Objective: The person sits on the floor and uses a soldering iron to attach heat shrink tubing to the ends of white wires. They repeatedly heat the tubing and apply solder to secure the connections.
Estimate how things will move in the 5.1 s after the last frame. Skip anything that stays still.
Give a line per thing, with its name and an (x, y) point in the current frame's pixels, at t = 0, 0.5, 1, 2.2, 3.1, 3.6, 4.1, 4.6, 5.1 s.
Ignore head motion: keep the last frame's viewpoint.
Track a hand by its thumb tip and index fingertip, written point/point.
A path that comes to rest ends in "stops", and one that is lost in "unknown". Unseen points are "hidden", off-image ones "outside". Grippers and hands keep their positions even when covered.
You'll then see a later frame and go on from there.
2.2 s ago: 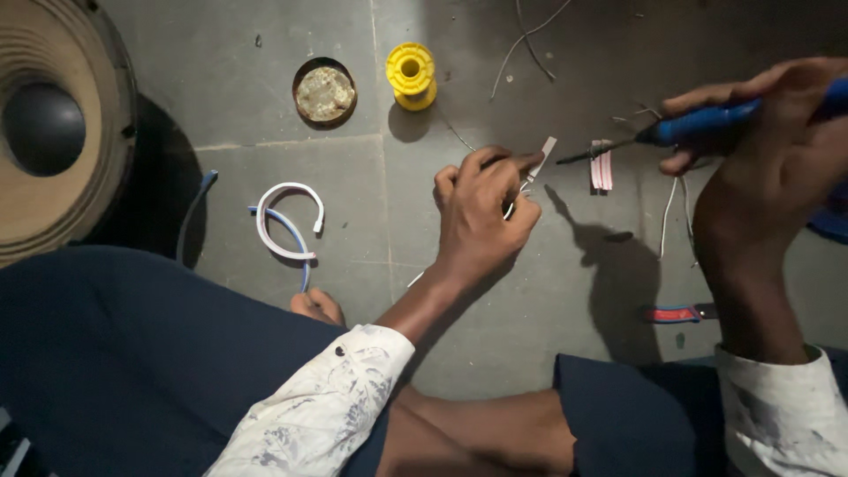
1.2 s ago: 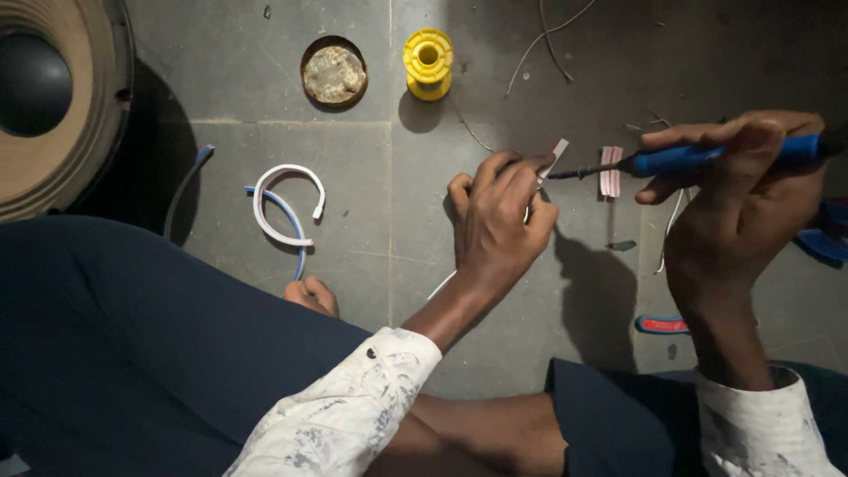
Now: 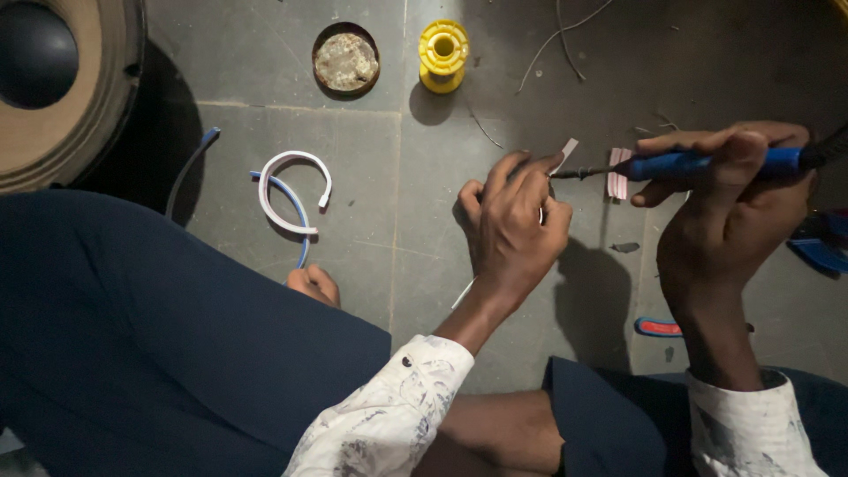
blue soldering iron: (670, 166) (665, 165) (660, 165) (661, 165) (676, 159) (690, 150) (717, 134) (642, 126) (630, 125)
short pink-white strip piece: (564, 154) (565, 154) (565, 153) (563, 151) (560, 153) (558, 152) (551, 148) (553, 169) (555, 171)
thin white wire: (466, 290) (467, 290) (467, 290) (465, 288) (462, 288) (454, 283) (445, 270) (436, 258) (439, 261)
left hand: (550, 202)/(553, 173) (550, 202)/(553, 178) (550, 202)/(553, 180) (548, 201)/(549, 187) (546, 201)/(543, 199) (543, 199)/(545, 176) (527, 207)/(538, 179) (532, 229)/(541, 213) (534, 229)/(543, 216)
right hand: (733, 152)/(704, 150) (723, 149)/(692, 151) (716, 147)/(692, 145) (720, 150)/(698, 147) (740, 142)/(717, 141) (763, 139)/(732, 133) (808, 126)/(756, 127) (726, 95)/(669, 118) (706, 104)/(657, 121)

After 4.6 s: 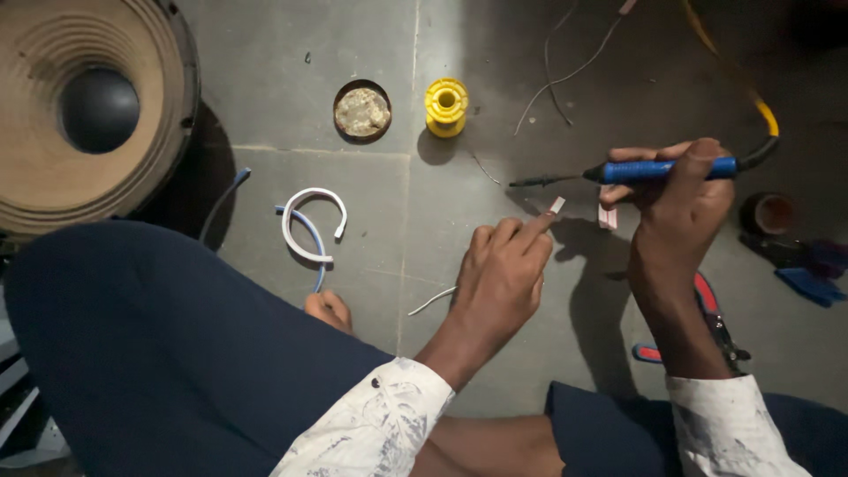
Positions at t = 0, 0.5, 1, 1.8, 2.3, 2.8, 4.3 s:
blue soldering iron: (636, 171) (625, 170) (620, 168) (692, 108) (640, 145) stops
short pink-white strip piece: (555, 209) (557, 211) (556, 209) (551, 214) (537, 216) (540, 212) (537, 208)
thin white wire: (445, 293) (448, 296) (448, 295) (423, 248) (417, 237) (420, 233) (428, 227)
left hand: (537, 266)/(545, 251) (540, 266)/(547, 253) (539, 267)/(547, 254) (512, 257)/(529, 241) (509, 240)/(519, 219) (521, 226)/(520, 212) (518, 214)/(515, 202)
right hand: (710, 144)/(662, 163) (693, 151)/(650, 166) (689, 148)/(647, 159) (630, 162)/(650, 179) (558, 231)/(562, 199) (549, 228)/(570, 198) (551, 223)/(568, 193)

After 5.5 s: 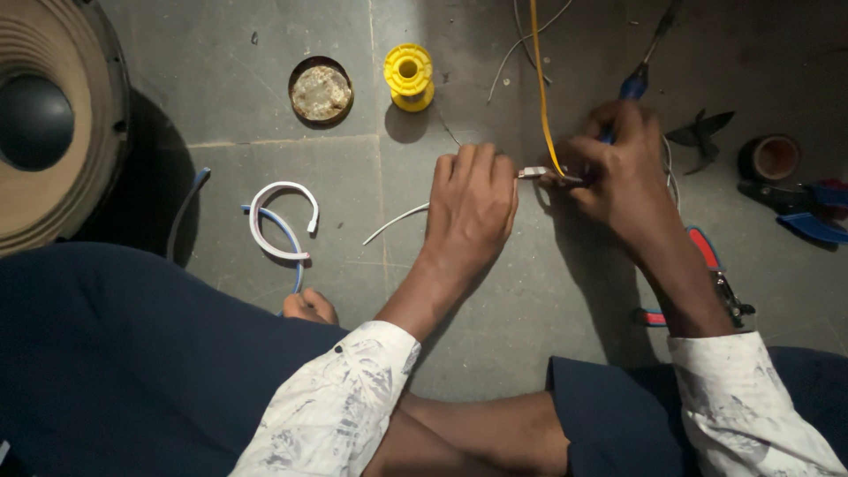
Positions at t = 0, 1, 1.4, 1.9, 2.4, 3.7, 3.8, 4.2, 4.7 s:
blue soldering iron: (633, 87) (631, 91) (633, 89) (634, 84) (632, 82) (685, 161) (667, 163) (647, 164) (631, 164)
short pink-white strip piece: (534, 172) (534, 176) (535, 176) (546, 173) (549, 174) (554, 176) stops
left hand: (509, 184)/(506, 173) (518, 187)/(511, 179) (511, 188)/(508, 172) (512, 193)/(512, 183) (510, 197)/(509, 185) (515, 195)/(522, 181) stops
right hand: (550, 188)/(559, 152) (569, 198)/(562, 157) (563, 195)/(560, 157) (566, 194)/(561, 153) (568, 196)/(557, 154) (741, 140)/(724, 130) (706, 149)/(710, 141) (677, 143)/(686, 140) (655, 149)/(670, 140)

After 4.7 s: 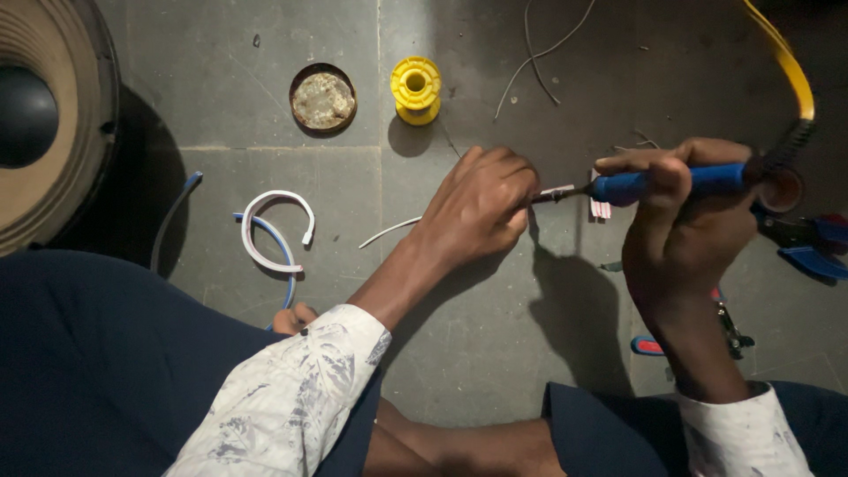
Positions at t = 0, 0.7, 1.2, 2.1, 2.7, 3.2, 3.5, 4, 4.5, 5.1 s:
blue soldering iron: (633, 187) (623, 187) (631, 188) (622, 185) (649, 179) (651, 180) (652, 180) (668, 179) (683, 191) (603, 216)
short pink-white strip piece: (556, 191) (558, 192) (557, 192) (558, 189) (556, 191) (556, 191) (556, 193) (554, 197) (546, 196) (568, 156)
thin white wire: (411, 221) (411, 222) (411, 223) (411, 223) (410, 223) (410, 224) (410, 224) (409, 226) (396, 228) (545, 165)
left hand: (518, 211)/(522, 197) (518, 209)/(523, 196) (518, 214)/(525, 198) (515, 209)/(525, 196) (517, 210)/(525, 197) (514, 209)/(523, 198) (514, 209)/(525, 195) (514, 211)/(521, 198) (508, 208)/(507, 184) (532, 175)/(532, 171)
right hand: (658, 173)/(672, 165) (647, 176)/(660, 168) (660, 173)/(678, 167) (645, 170)/(657, 161) (681, 166)/(696, 158) (686, 164)/(697, 160) (691, 160)/(698, 156) (713, 161)/(711, 154) (741, 128)/(716, 155) (593, 152)/(570, 157)

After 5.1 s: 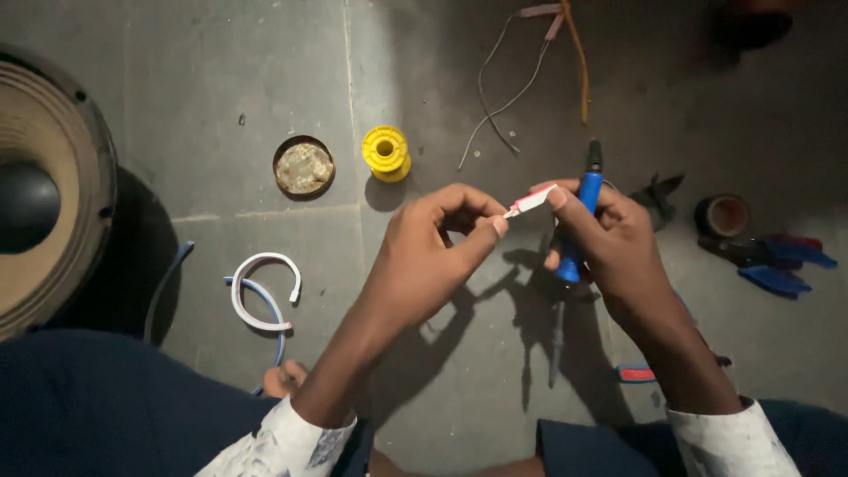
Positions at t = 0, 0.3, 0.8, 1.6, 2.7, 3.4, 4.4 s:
blue soldering iron: (574, 252) (596, 263) (595, 271) (660, 215) (674, 207) (699, 211) (663, 203)
short pink-white strip piece: (534, 200) (549, 213) (545, 219) (472, 83) outside outside hidden
thin white wire: (506, 216) (523, 231) (514, 237) (446, 220) (440, 70) stops
short pink-white strip piece: (558, 238) (558, 238) (558, 238) (558, 238) (514, 215) stops
thin white wire: hidden hidden hidden hidden (607, 219) (607, 219) (497, 346)
left hand: (501, 222)/(501, 217) (518, 242)/(512, 244) (500, 249)/(497, 248) (469, 93)/(463, 72) (473, 221)/(459, 232) (572, 195)/(553, 208) (509, 281)/(498, 293)
right hand: (556, 195)/(538, 199) (574, 197)/(562, 208) (584, 199)/(561, 215) (676, 134)/(640, 149) (702, 114)/(659, 132) (708, 122)/(669, 146) (701, 123)/(664, 153)

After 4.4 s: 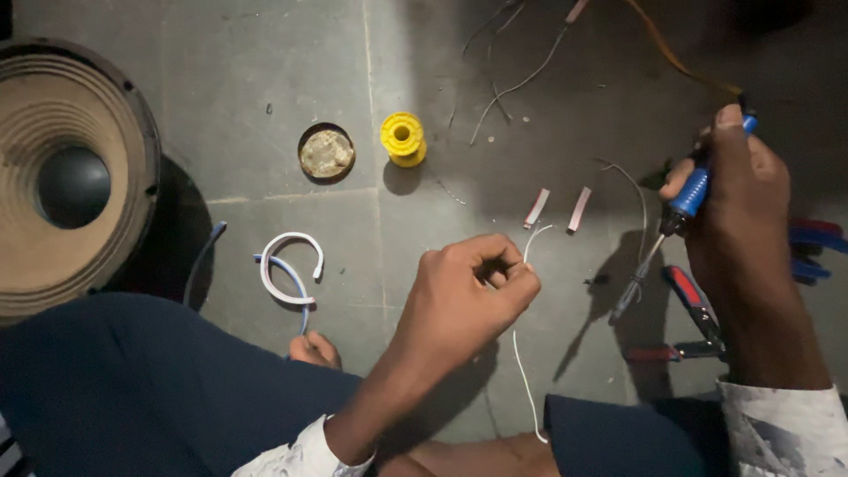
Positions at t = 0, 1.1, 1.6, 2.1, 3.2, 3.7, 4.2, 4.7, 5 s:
blue soldering iron: (690, 195) (595, 177) (591, 175) (614, 191) (558, 226) (557, 229) (584, 220) (630, 204) (627, 202)
thin white wire: (515, 334) (427, 333) (429, 335) (482, 234) (491, 226) (490, 228) (480, 222) (489, 230) (507, 241)
left hand: (528, 271)/(518, 283) (459, 275)/(455, 264) (464, 271)/(459, 259) (490, 226)/(473, 208) (493, 219)/(504, 217) (495, 220)/(503, 219) (483, 217)/(494, 211) (490, 228)/(486, 231) (507, 236)/(508, 233)
right hand: (734, 111)/(693, 143) (627, 149)/(637, 152) (633, 153)/(637, 155) (648, 140)/(647, 151) (541, 203)/(543, 181) (540, 199)/(542, 189) (568, 183)/(568, 166) (628, 156)/(626, 145) (628, 151)/(624, 138)

